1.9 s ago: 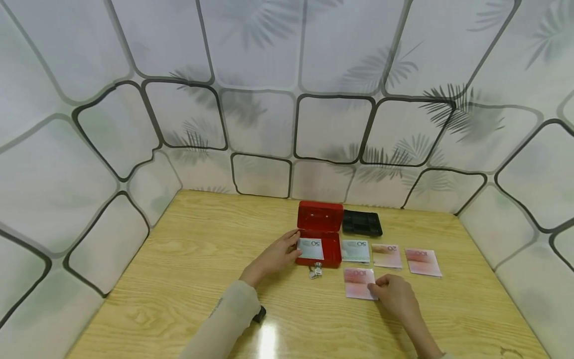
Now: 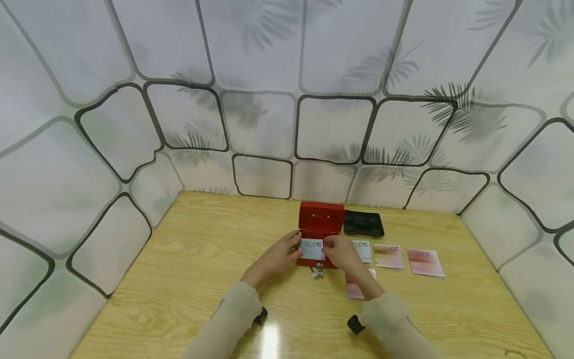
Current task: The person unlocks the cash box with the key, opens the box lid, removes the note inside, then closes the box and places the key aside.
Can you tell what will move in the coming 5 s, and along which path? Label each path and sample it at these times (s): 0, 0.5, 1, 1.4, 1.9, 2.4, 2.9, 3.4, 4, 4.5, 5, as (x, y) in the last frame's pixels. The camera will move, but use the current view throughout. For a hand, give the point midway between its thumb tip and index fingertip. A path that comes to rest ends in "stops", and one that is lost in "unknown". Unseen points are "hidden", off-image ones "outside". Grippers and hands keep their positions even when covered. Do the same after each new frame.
green 50 banknote: (312, 249) (312, 248) (312, 249) (312, 248) (310, 246) (312, 244) (318, 239) (320, 233) (356, 235) (396, 241) (423, 255)
right hand: (323, 249) (323, 249) (318, 247) (321, 237) (316, 245) (319, 243) (327, 238) (329, 233) (365, 235) (407, 241) (433, 258)

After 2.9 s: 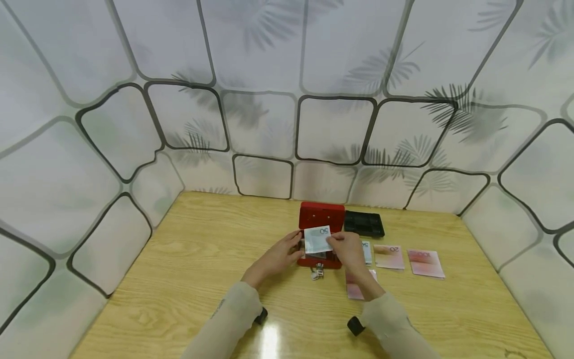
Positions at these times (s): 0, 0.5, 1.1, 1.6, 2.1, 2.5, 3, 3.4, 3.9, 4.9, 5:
green 50 banknote: (317, 239) (320, 234) (356, 235) (396, 242) (423, 256) (419, 270) (405, 284) (400, 287) stops
right hand: (327, 239) (329, 234) (366, 236) (407, 243) (433, 260) (429, 273) (415, 285) (409, 289) (407, 288) (410, 271) (405, 266)

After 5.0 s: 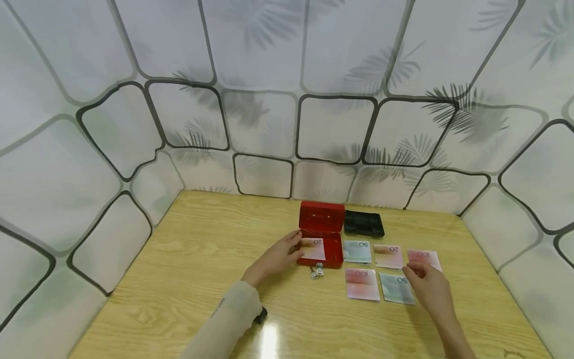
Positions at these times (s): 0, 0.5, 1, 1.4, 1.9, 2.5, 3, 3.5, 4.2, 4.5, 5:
orange-pink 20 banknote: (312, 248) (312, 248) (312, 248) (312, 248) (313, 249) (312, 249) (312, 248) (310, 246) (312, 242) (317, 238) (322, 232)
right hand: (404, 266) (364, 251) (338, 244) (325, 245) (320, 248) (316, 249) (321, 240) (318, 245) (320, 243) (325, 239) (331, 234)

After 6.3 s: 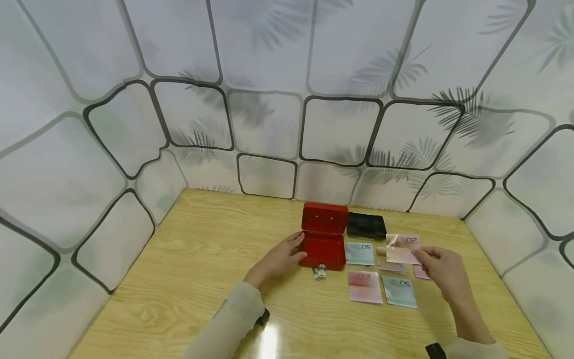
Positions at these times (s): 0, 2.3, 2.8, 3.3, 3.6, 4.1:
orange-pink 20 banknote: (404, 249) hidden hidden (437, 298) stops

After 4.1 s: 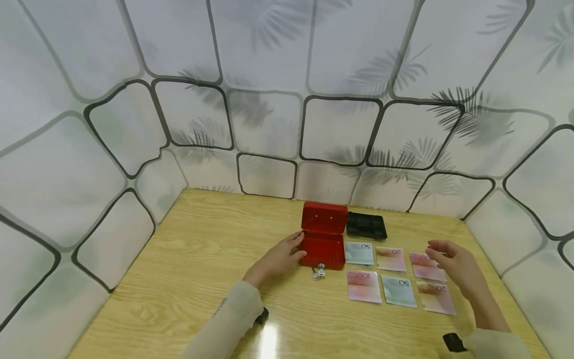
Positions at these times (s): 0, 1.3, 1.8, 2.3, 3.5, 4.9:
black plastic coin tray: (367, 225) (367, 225) (367, 225) (366, 225) (370, 226) (379, 221)
right hand: (425, 246) (389, 225) (381, 224) (378, 227) (382, 229) (393, 227)

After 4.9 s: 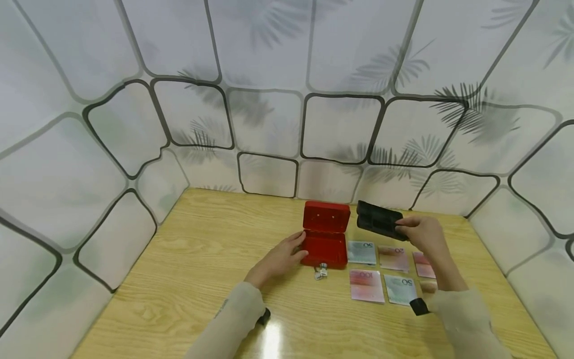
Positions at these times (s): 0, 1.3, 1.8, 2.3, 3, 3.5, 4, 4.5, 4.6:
black plastic coin tray: (381, 220) (345, 246) (335, 243) (330, 243) (327, 244) stops
right hand: (395, 226) (359, 248) (351, 245) (346, 245) (343, 245) (339, 246) stops

